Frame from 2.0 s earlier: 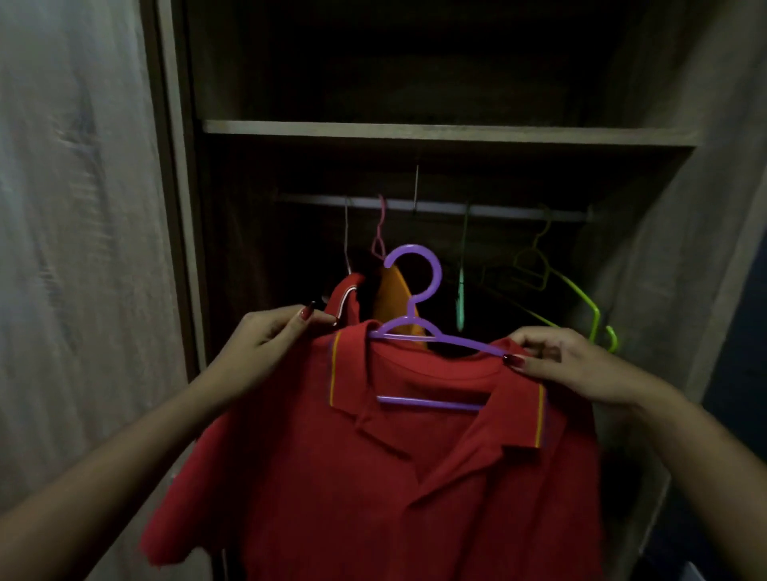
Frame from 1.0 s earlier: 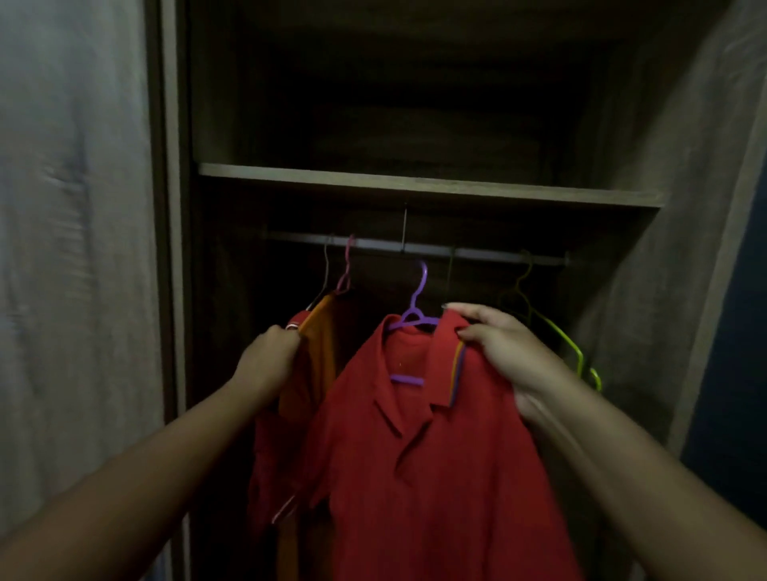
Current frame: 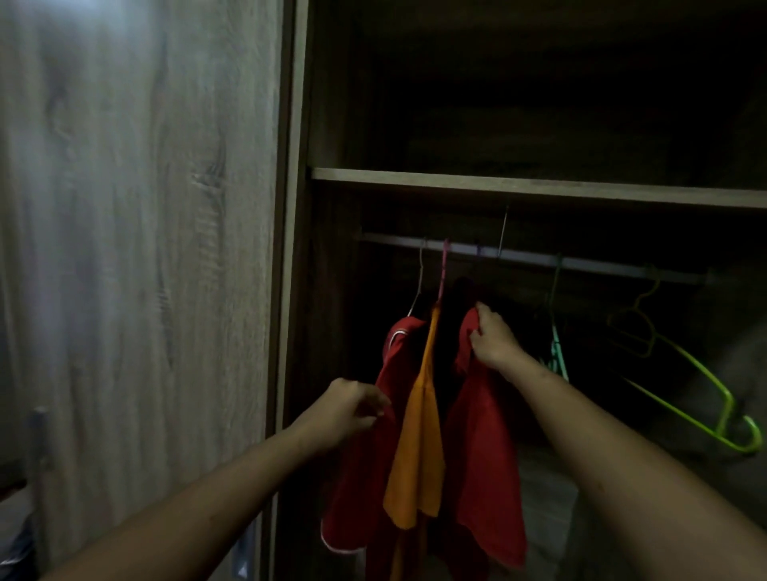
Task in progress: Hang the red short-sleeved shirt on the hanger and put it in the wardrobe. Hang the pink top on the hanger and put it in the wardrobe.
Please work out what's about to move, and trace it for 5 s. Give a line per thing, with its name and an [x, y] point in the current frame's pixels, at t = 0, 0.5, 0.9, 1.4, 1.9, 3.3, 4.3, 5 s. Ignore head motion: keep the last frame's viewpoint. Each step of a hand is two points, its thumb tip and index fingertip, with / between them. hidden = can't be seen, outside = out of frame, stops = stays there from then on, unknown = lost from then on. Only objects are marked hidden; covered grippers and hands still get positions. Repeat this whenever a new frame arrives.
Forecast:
purple plastic hanger: [477, 276] [492, 266] stops
pink polo shirt: hidden hidden outside outside outside outside outside [428, 568]
red shirt with white trim: [366, 449] [366, 449] [363, 476] hidden hidden hidden [448, 368] [448, 368]
left hand: [376, 417]/[394, 402] [399, 428]/[413, 411] [361, 407]/[370, 394] outside outside outside outside [378, 401]/[400, 397]
right hand: [478, 329]/[478, 302] [490, 344]/[496, 314] [407, 341]/[399, 324] [12, 462]/[14, 459] outside outside [229, 402]/[222, 409] [500, 456]/[490, 449]

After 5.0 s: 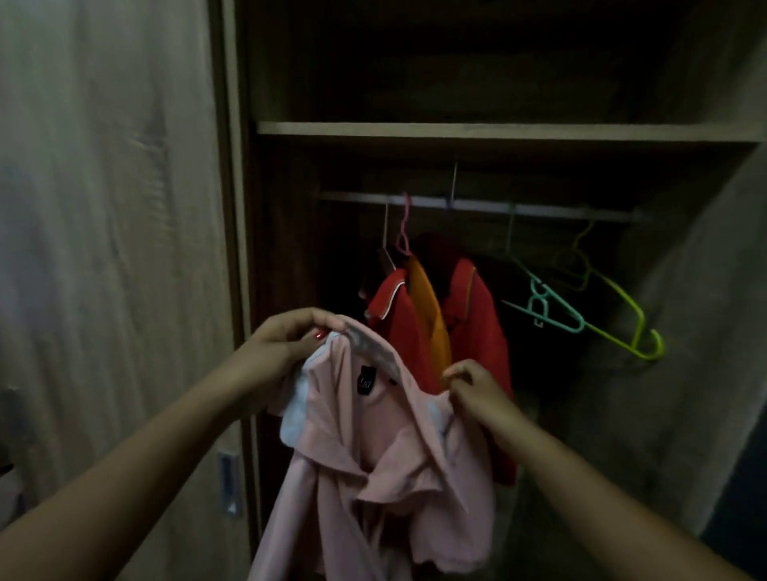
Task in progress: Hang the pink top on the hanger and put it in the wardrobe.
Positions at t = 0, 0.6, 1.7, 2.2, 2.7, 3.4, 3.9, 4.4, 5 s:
pink polo shirt: [378, 467] [366, 472] [341, 438] [364, 452] [390, 459] [400, 488] [409, 501] stops
mint green plastic hanger: [537, 294] [537, 294] [514, 292] [499, 361] [524, 341] [429, 402] [437, 404] [443, 411] [442, 424]
left hand: [330, 338]/[348, 332] [334, 336]/[351, 329] [323, 323]/[340, 306] [343, 326]/[363, 311] [371, 332]/[389, 318] [348, 342]/[361, 329] [326, 360]/[336, 352] [330, 372]/[343, 368] [356, 376]/[367, 375]
right hand: [449, 383]/[440, 377] [448, 412]/[443, 414] [517, 288]/[513, 282] [502, 370]/[502, 384] [558, 354]/[547, 373] [470, 404]/[469, 421] [492, 398]/[486, 419] [495, 419]/[493, 434] [464, 419]/[464, 438]

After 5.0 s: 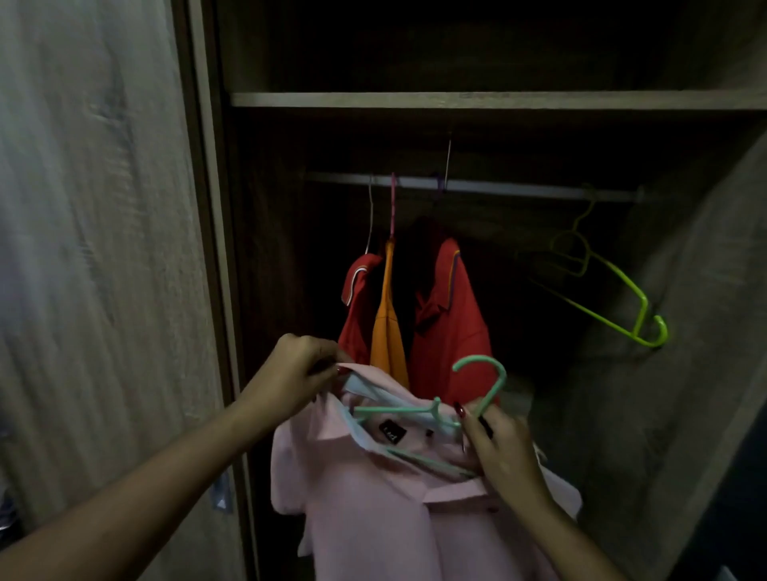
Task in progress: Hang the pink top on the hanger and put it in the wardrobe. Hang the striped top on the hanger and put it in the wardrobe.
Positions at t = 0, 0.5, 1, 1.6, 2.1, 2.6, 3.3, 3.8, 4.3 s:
red polo shirt with yellow collar trim: [451, 323] [451, 323] [451, 323] [451, 323] [453, 315] [409, 334] [371, 360] stops
pink polo shirt: [407, 503] [418, 512] [406, 510] [415, 490] [494, 432] [550, 392] [475, 388] hidden hidden
mint green plastic hanger: [437, 417] [427, 389] [422, 397] [451, 357] [510, 269] [557, 201] [484, 199] hidden hidden
orange shirt: [387, 323] [387, 323] [387, 323] [387, 323] [387, 323] [356, 305] [334, 357] stops
red shirt with white trim: [358, 309] [358, 309] [358, 309] [358, 309] [358, 309] [333, 383] [265, 358] stops
left hand: [345, 369]/[358, 367] [376, 398]/[359, 411] [351, 397]/[328, 398] [380, 350]/[353, 368] [462, 324]/[441, 341] [378, 331]/[377, 349] [294, 339]/[306, 344] outside outside
right hand: [460, 411]/[460, 431] [438, 368]/[439, 388] [520, 389]/[516, 400] [543, 413]/[528, 406] unknown

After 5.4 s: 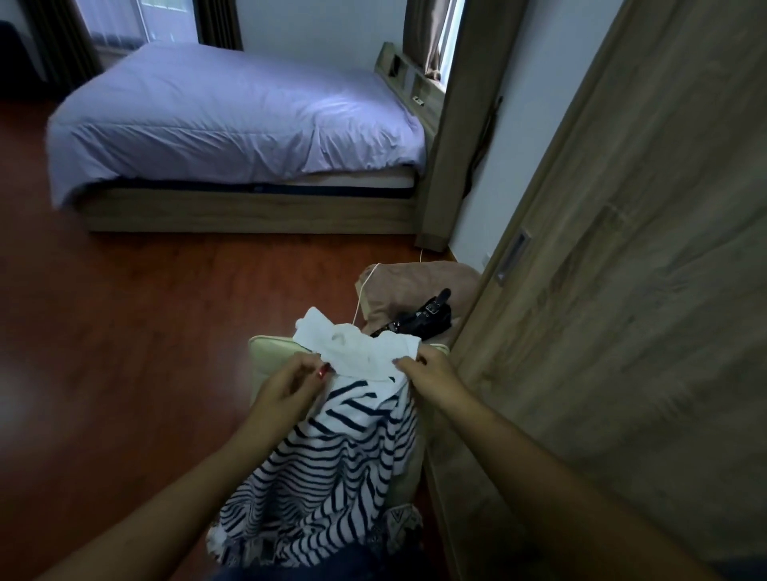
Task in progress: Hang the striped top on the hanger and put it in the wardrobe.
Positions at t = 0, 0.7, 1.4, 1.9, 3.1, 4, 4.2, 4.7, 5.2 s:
white and navy striped top: [336, 449] [543, 551] hidden hidden hidden hidden hidden hidden hidden
left hand: [328, 364]/[324, 374] [454, 434]/[447, 421] unknown
right hand: [395, 362]/[394, 359] [639, 458]/[630, 392] unknown

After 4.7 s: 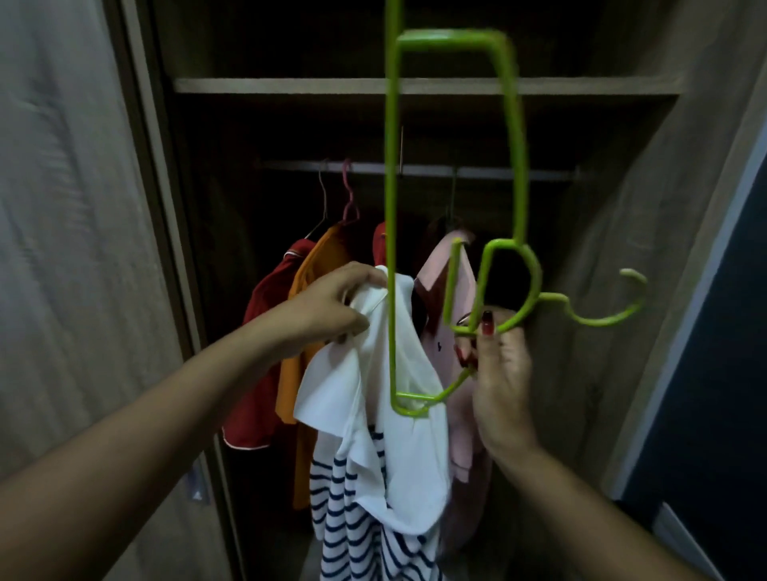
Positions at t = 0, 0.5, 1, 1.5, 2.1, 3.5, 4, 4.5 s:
pink polo shirt: [455, 347] [455, 347] [455, 347] [455, 347] [455, 347] [422, 294] [406, 332] [405, 354]
white and navy striped top: [374, 437] [365, 447] [370, 490] [353, 471] [338, 459] hidden [498, 356] [505, 367]
lime green plastic hanger: [485, 281] [426, 357] [393, 374] [377, 362] [347, 353] hidden [531, 188] [511, 219]
left hand: [361, 322]/[391, 286] [281, 317]/[335, 296] [353, 379]/[373, 338] [323, 357]/[302, 367] [298, 356]/[289, 362] [400, 316]/[391, 314] [378, 326]/[387, 309] [392, 339]/[413, 318]
right hand: [478, 326]/[459, 326] [462, 386]/[461, 398] [426, 369]/[434, 388] [467, 382]/[471, 396] [459, 332]/[453, 350] unknown

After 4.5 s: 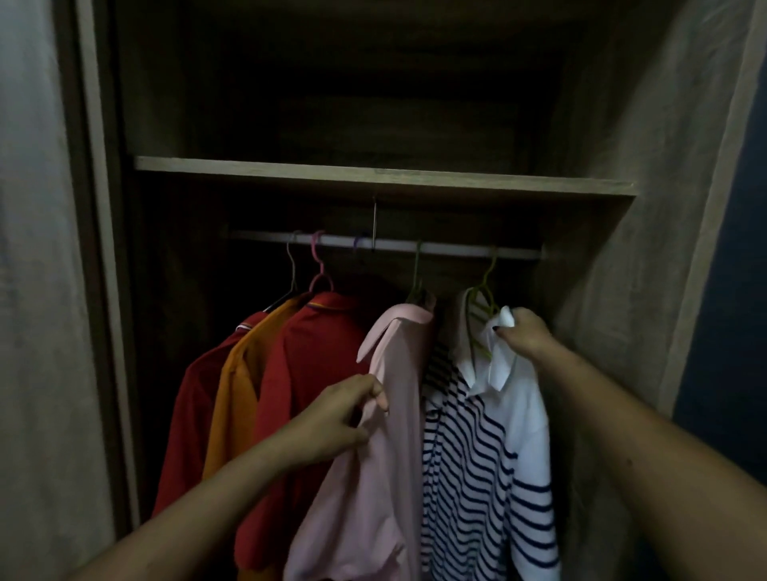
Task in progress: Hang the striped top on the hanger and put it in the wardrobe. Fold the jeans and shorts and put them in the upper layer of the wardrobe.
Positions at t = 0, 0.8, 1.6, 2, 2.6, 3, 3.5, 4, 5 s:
pink polo shirt: [374, 461] [359, 512] hidden hidden hidden hidden hidden hidden hidden
white and navy striped top: [485, 455] outside hidden hidden hidden hidden hidden hidden hidden
left hand: [360, 436]/[383, 410] outside unknown
right hand: [496, 332]/[504, 326] outside outside outside outside unknown

